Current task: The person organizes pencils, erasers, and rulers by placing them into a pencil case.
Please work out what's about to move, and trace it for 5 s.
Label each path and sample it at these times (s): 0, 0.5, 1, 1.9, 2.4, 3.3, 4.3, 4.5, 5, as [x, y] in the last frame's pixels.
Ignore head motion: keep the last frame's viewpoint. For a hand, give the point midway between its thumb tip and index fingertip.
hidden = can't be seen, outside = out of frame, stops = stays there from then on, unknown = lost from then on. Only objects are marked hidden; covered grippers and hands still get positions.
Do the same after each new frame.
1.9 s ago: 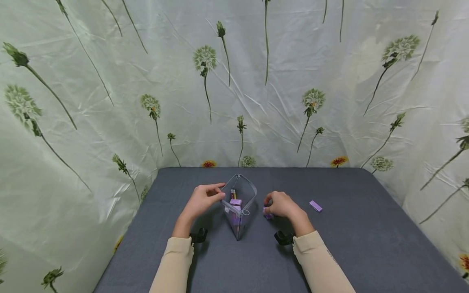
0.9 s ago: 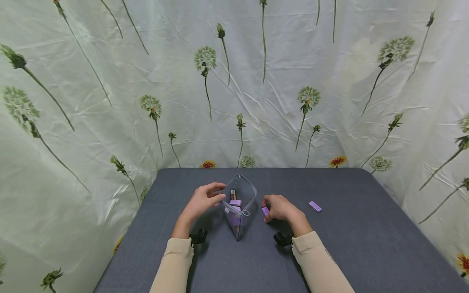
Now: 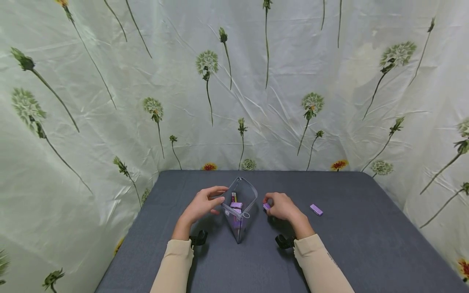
purple eraser: [267, 207] [267, 200] [267, 197] [261, 194] [251, 197] [239, 200] hidden hidden hidden
right hand: [264, 210] [264, 202] [264, 198] [259, 198] [250, 200] [237, 204] [259, 193] [272, 191] [295, 190]

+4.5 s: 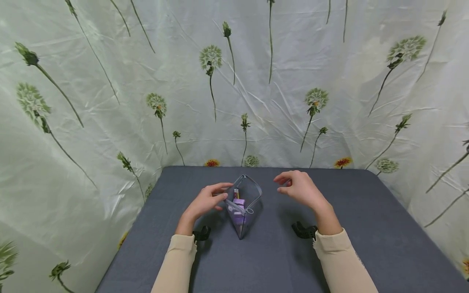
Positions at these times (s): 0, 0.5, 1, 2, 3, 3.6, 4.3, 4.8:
purple eraser: [319, 207] [319, 207] [319, 207] [317, 205] [316, 204] [316, 204] [309, 194] [288, 189]
right hand: [275, 187] [298, 187] [309, 192] [317, 208] [316, 209] [316, 208] [307, 196] [285, 191]

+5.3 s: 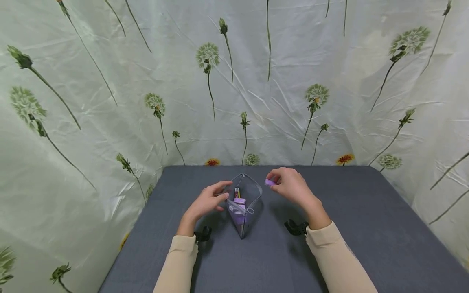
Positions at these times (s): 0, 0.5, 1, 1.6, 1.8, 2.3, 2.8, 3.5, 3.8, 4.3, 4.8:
clear mesh pencil case: [243, 205] [242, 205] [243, 205] [242, 206] [241, 205] [241, 206] [243, 206] [252, 210] [258, 210] stops
purple eraser: [270, 183] [261, 182] [253, 183] [245, 188] [243, 189] hidden hidden hidden hidden hidden hidden
left hand: [228, 189] [229, 189] [229, 188] [229, 188] [229, 188] [229, 189] [231, 188] [248, 190] [257, 198] [261, 213] [264, 215]
right hand: [267, 186] [259, 184] [251, 186] [243, 190] [241, 191] [242, 195] [254, 189] [278, 196] [283, 200] [290, 206] [286, 212]

